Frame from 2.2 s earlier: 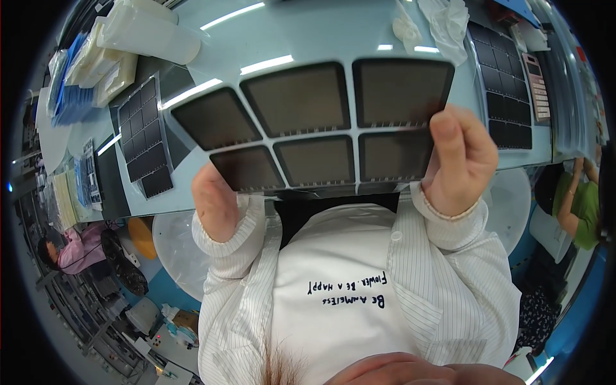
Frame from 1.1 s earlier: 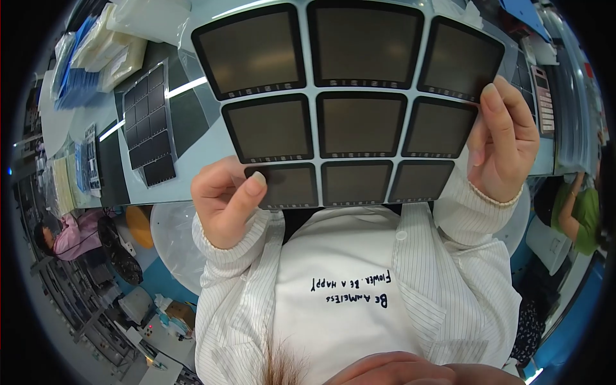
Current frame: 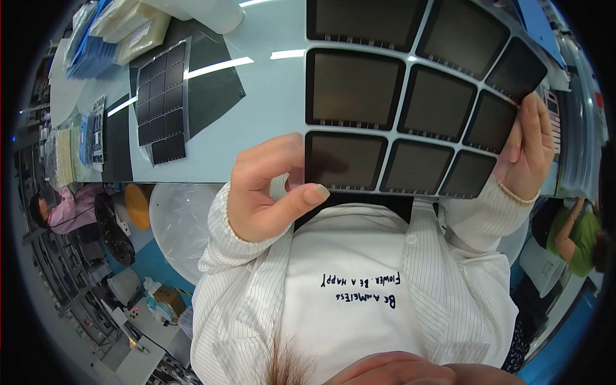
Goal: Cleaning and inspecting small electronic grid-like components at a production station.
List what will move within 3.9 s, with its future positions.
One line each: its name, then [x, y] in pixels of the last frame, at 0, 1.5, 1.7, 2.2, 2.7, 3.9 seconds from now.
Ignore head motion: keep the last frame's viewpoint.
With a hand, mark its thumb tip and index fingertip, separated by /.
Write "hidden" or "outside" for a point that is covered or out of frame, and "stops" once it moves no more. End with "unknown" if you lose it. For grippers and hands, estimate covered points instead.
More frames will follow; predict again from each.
clear sheet of dark rectangular panels: [435, 98] [370, 115] [356, 114] [343, 102] [368, 81] [452, 86]
left hand: [326, 189]/[317, 179] [258, 169]/[249, 189] [245, 168]/[246, 183] [223, 156]/[246, 152] [230, 161]/[249, 157] [299, 171]/[316, 160]
right hand: [530, 106]/[524, 83] [527, 76]/[512, 38] [518, 52]/[493, 39] [515, 12]/outside unknown

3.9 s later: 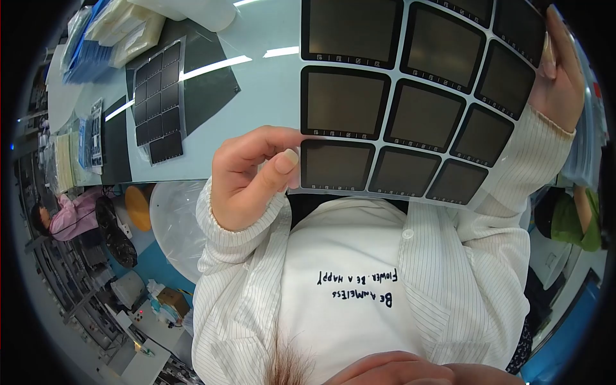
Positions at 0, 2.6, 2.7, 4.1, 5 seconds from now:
clear sheet of dark rectangular panels: [439, 63] [369, 86] [369, 88] [383, 95] [380, 98]
left hand: [291, 157]/[308, 147] [270, 129]/[271, 156] [271, 127]/[272, 155] [287, 145]/[282, 178] [284, 143]/[277, 178]

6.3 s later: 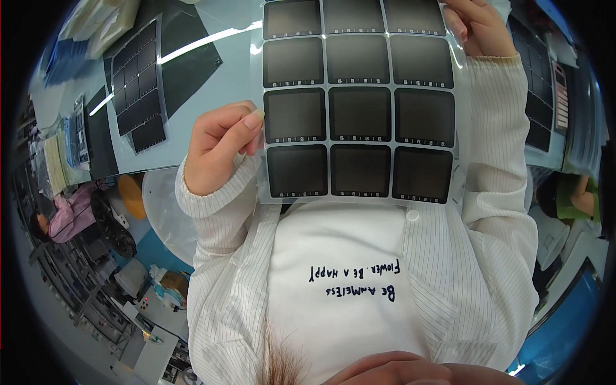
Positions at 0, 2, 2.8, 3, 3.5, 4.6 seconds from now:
clear sheet of dark rectangular panels: [358, 63] [337, 43] stops
small wadded white wipe: hidden [334, 109] [337, 114] [384, 80] [398, 62] [374, 34]
left hand: [256, 117]/[250, 149] [268, 117]/[274, 78] [269, 108]/[268, 74] [274, 108]/[276, 73] [272, 112]/[269, 76] [276, 117]/[272, 77]
right hand: outside [348, 129]/[343, 99] [333, 131]/[342, 106] [373, 93]/[387, 73] [386, 75]/[394, 56] [363, 66]/[368, 53]

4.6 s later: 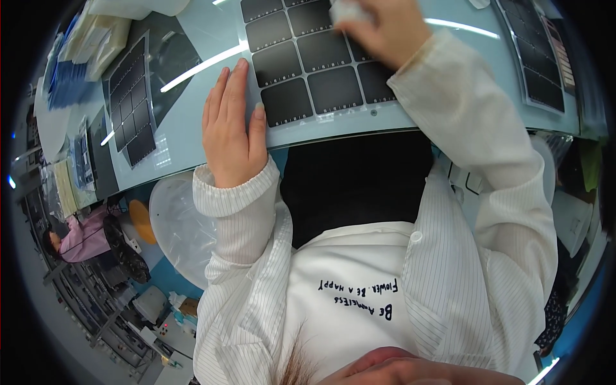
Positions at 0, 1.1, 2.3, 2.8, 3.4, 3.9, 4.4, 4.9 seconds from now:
small wadded white wipe: [346, 12] [277, 84] [290, 91] [278, 43] [261, 53] [322, 25] [352, 96] [383, 40]
left hand: [257, 111]/[244, 68] [211, 115]/[204, 90] [220, 111]/[213, 87] [225, 110]/[217, 83] [218, 111]/[213, 90] [221, 110]/[214, 93] [232, 90]/[223, 70] [254, 81]/[215, 61]
right hand: [343, 46]/[347, 33] [279, 100]/[280, 75] [296, 95]/[294, 73] [281, 71]/[276, 51] [267, 73]/[255, 47] [324, 39]/[323, 16] [365, 117]/[357, 93] [384, 57]/[386, 32]

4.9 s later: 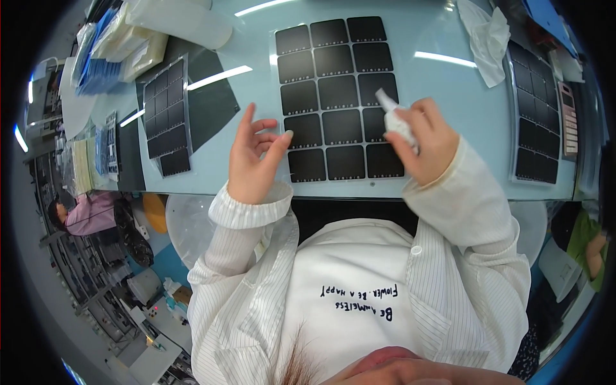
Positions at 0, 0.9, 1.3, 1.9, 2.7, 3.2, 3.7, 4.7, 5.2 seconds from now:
clear sheet of dark rectangular panels: [338, 92] [329, 136] [338, 129] stops
small wadded white wipe: [398, 121] [384, 116] [304, 112] [293, 95] [361, 44] [281, 61] [296, 84] [282, 72] [281, 78]
left hand: [287, 138]/[254, 106] [269, 174]/[290, 146] [282, 173]/[306, 141] [279, 165]/[292, 132] [285, 170]/[297, 142] [282, 164]/[297, 139] [284, 166]/[296, 143] [279, 164]/[294, 143] [278, 164]/[294, 144]
right hand: [395, 137]/[402, 114] [389, 131]/[390, 103] [319, 121]/[310, 100] [299, 109]/[294, 87] [369, 54]/[372, 37] [285, 75]/[286, 55] [309, 100]/[304, 77] [285, 88]/[285, 68] [280, 91]/[284, 75]

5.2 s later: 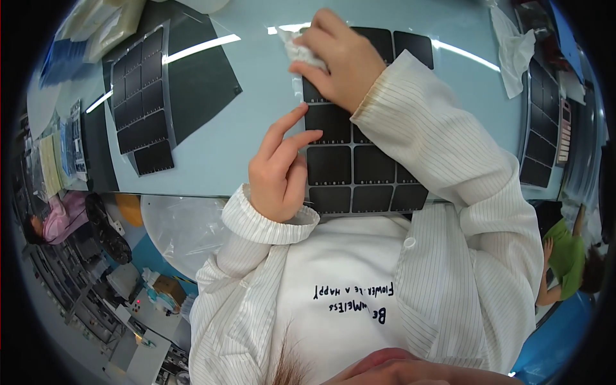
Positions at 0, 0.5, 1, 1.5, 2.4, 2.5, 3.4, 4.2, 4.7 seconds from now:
clear sheet of dark rectangular panels: [370, 125] [370, 125] [370, 125] [370, 125] [373, 126] [373, 128] [503, 135] [538, 122] [534, 117]
small wadded white wipe: [303, 52] [327, 36] [409, 26] [480, 36] [490, 47] stops
left hand: [292, 158]/[315, 135] [294, 157]/[315, 135] [293, 156]/[314, 135] [292, 153]/[311, 131] [299, 166]/[318, 138] [300, 170]/[318, 142] [343, 154]/[351, 142] [353, 147]/[361, 136] [350, 144]/[358, 134]
right hand: [296, 67]/[303, 47] [319, 50]/[328, 29] [396, 30]/[409, 15] [467, 40]/[480, 26] [401, 205]/[381, 218] [400, 212]/[384, 223] [531, 202]/[528, 197] [542, 175]/[539, 181] [544, 175]/[553, 185]

